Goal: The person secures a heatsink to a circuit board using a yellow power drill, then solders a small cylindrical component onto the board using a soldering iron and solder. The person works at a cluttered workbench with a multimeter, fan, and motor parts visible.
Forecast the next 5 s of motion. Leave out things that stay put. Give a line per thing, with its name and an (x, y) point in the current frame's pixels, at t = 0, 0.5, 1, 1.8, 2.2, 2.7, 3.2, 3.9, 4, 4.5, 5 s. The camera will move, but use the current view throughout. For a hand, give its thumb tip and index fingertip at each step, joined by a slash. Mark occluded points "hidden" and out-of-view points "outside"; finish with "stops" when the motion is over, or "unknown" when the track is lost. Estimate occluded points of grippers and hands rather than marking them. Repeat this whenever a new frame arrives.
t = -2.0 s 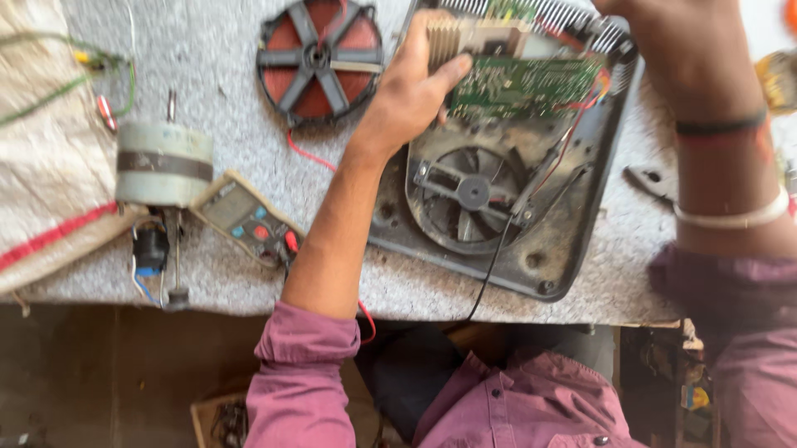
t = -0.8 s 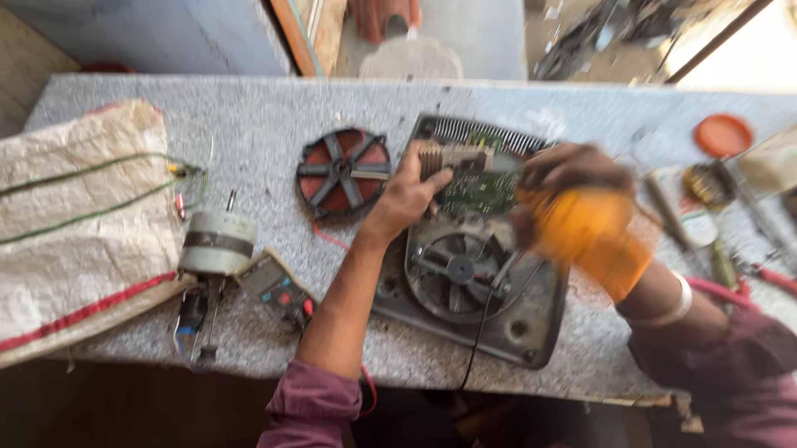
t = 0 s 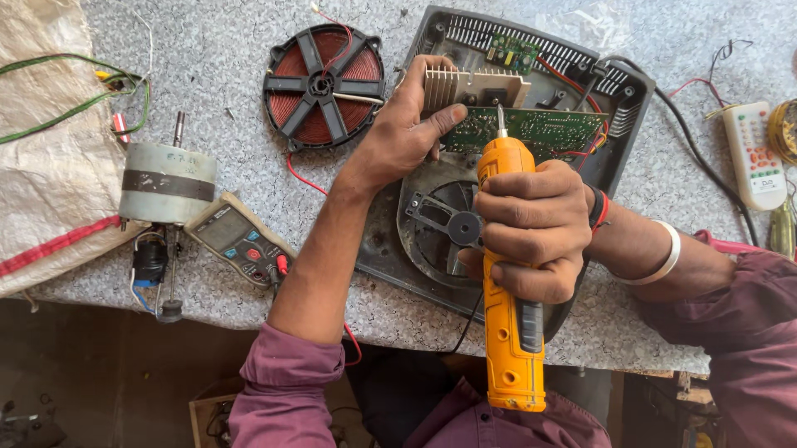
yellow power drill: (511, 274) (507, 265) (509, 266) (525, 272) (524, 267) (521, 267) (523, 267) (509, 286) (513, 289) (511, 288) (646, 158)
green circuit board with heatsink: (513, 119) (512, 120) (511, 121) (513, 125) (513, 124) (512, 123) (512, 122) (511, 129) (511, 132) (509, 139) (503, 116)
left hand: (466, 110)/(453, 73) (466, 112)/(454, 75) (463, 111)/(454, 76) (467, 118)/(459, 81) (467, 119)/(459, 82) (466, 118)/(458, 84) (467, 118)/(458, 82) (476, 144)/(492, 98) (471, 148)/(490, 106) (469, 151)/(484, 117) (458, 95)/(457, 48)
right hand: (457, 240)/(505, 265) (448, 241)/(494, 261) (450, 242)/(495, 260) (466, 255)/(521, 271) (462, 253)/(518, 268) (459, 253)/(513, 267) (461, 251)/(515, 266) (461, 259)/(496, 293) (466, 263)/(497, 296) (466, 267)/(493, 295) (554, 150)/(594, 102)

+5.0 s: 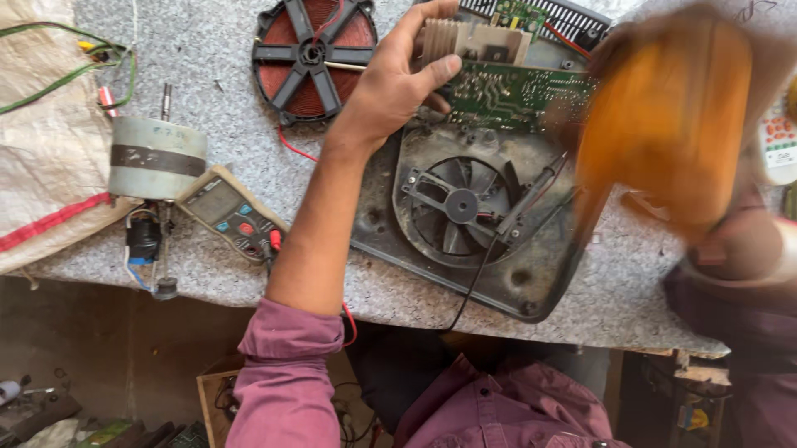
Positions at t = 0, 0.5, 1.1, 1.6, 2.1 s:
yellow power drill: (660, 124) (734, 110) (690, 136) stops
left hand: (460, 62)/(459, 10) (456, 58)/(458, 27) (472, 74)/(466, 65) (460, 72)/(466, 63) (459, 70)/(458, 60)
right hand: (561, 120)/(606, 66) (661, 79)/(697, 43) (503, 98)/(517, 66) (504, 100)/(517, 74) (504, 91)/(510, 66)

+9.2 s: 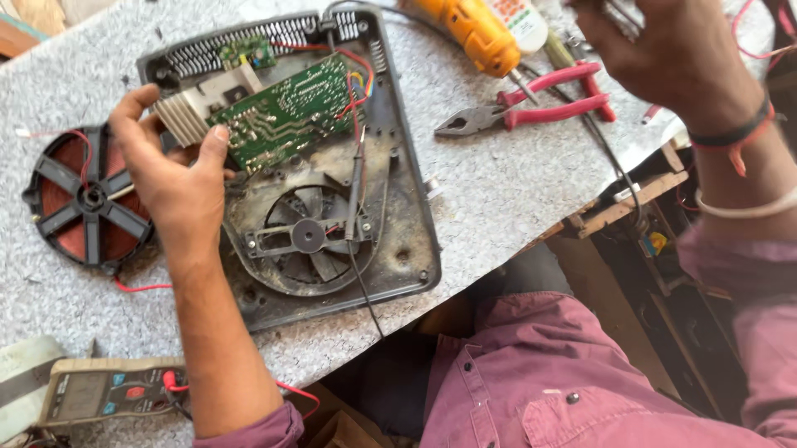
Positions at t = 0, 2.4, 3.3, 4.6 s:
small red-handled wire cutters: hidden (296, 87) (286, 100) (273, 131)
left hand: (222, 133)/(154, 95) (237, 122)/(214, 112) (234, 125)/(209, 114) (246, 118)/(196, 105)

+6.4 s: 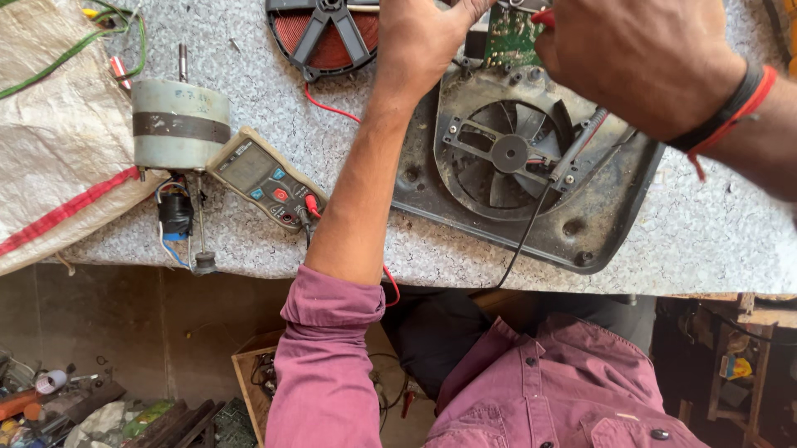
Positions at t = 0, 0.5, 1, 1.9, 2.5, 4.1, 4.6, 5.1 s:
green circuit board with heatsink: (513, 35) (533, 34) (555, 32) (556, 21) (551, 22) (561, 39) (543, 24) (495, 10)
small red-handled wire cutters: (538, 16) hidden hidden hidden (783, 45) stops

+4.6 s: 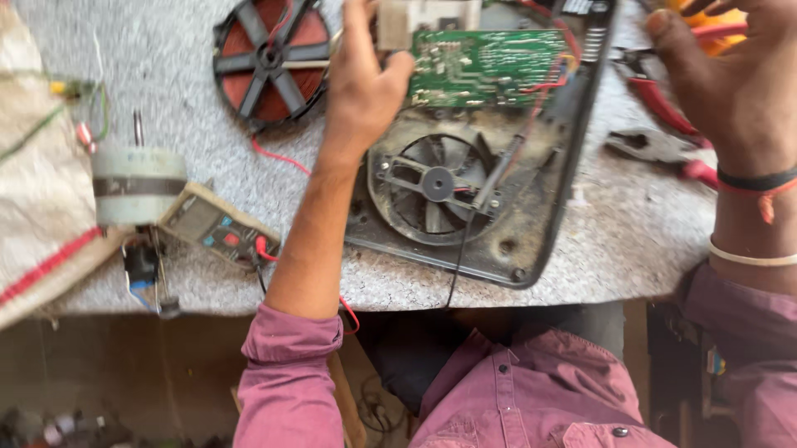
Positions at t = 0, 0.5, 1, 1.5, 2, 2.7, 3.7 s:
green circuit board with heatsink: (476, 57) (435, 46) (420, 27) (420, 25) (432, 31) (467, 46) (512, 52)
small solder spool: (578, 195) (578, 195) (578, 195) (578, 195) (578, 195) hidden (496, 58)
left hand: (396, 51)/outside (372, 50)/outside (359, 28)/outside (355, 27)/outside (360, 23)/outside (543, 182)/(551, 173) (503, 63)/(494, 37)
right hand: (676, 67)/(678, 42) outside outside outside outside outside (535, 64)/(580, 34)

